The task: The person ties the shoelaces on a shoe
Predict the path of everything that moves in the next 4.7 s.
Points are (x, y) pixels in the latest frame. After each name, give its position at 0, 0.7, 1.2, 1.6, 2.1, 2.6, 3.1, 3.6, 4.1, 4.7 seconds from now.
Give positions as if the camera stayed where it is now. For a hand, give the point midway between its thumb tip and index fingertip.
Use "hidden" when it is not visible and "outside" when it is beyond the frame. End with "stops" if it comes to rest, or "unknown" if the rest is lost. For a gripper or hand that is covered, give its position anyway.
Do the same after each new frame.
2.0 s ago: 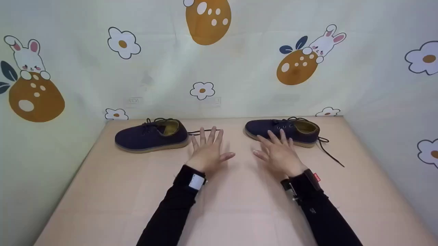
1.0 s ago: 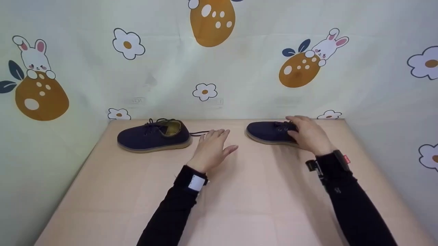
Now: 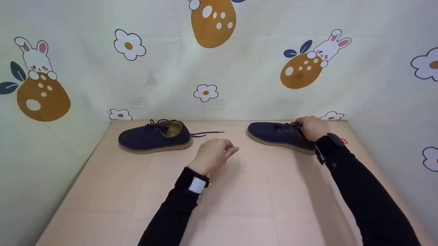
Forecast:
navy lace-up shoe: (282, 136) (266, 143) (252, 162) (246, 169) stops
left hand: (233, 152) (242, 142) (242, 157) (234, 166) (240, 162) (237, 147) (212, 128) (214, 124) (269, 134) (240, 149)
right hand: (295, 128) (280, 141) (263, 160) (256, 173) (258, 168) (269, 165) (278, 162) (284, 159) (295, 156) (290, 144)

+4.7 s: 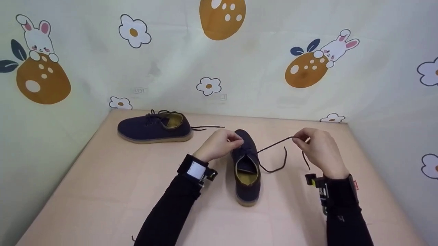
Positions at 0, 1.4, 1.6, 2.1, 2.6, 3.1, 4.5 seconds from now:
left hand: (240, 145) (237, 140) (235, 140) (242, 155) (244, 150) (243, 153) (237, 148)
right hand: (291, 142) (279, 131) (273, 125) (225, 109) (255, 161) (267, 155) (283, 144)

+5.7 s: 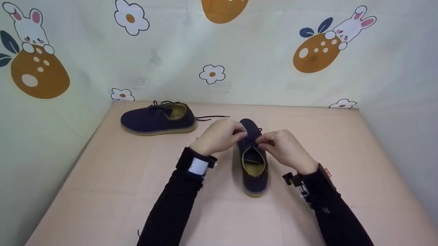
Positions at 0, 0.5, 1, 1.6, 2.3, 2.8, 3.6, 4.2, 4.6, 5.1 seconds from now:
left hand: (244, 137) (243, 137) (243, 137) (241, 136) (243, 139) (239, 139) (238, 142) (226, 149) (224, 152) (228, 140)
right hand: (256, 146) (256, 147) (256, 147) (284, 146) (258, 148) (279, 148) (265, 147) (283, 141) (283, 146) (283, 142)

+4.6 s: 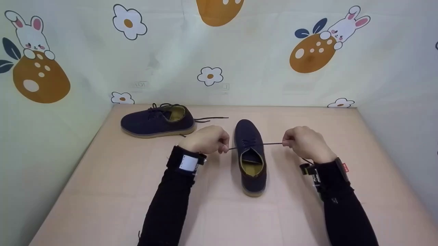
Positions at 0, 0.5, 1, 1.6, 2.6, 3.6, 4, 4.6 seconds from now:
left hand: (222, 153) (226, 140) (244, 120) (222, 123) (233, 121) (243, 132) (241, 135) (241, 131)

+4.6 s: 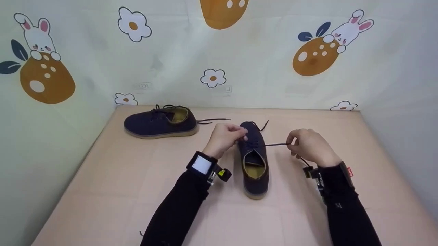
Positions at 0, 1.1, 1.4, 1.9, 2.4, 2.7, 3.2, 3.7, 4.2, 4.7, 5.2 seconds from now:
left hand: (244, 133) (242, 141) (241, 141) (242, 141) (243, 138) (244, 137) (243, 135) (235, 149) (217, 149) (232, 138) (233, 135)
right hand: (286, 148) (235, 119) (244, 125) (242, 152) (245, 150) (245, 150) (250, 144) (252, 139) stops

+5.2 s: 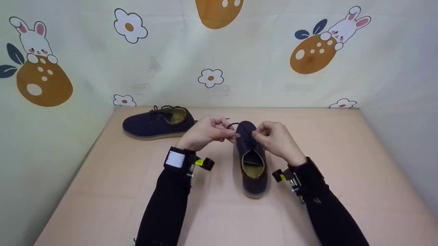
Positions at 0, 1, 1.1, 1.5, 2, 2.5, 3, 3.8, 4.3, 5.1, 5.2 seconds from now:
left hand: (231, 135) (237, 138) (237, 137) (242, 147) (244, 146) (248, 154) (249, 144) (245, 141) stops
right hand: (252, 137) (251, 138) (252, 138) (251, 138) (252, 138) (252, 138) (252, 138) (246, 146) (249, 151) (257, 145) (254, 145)

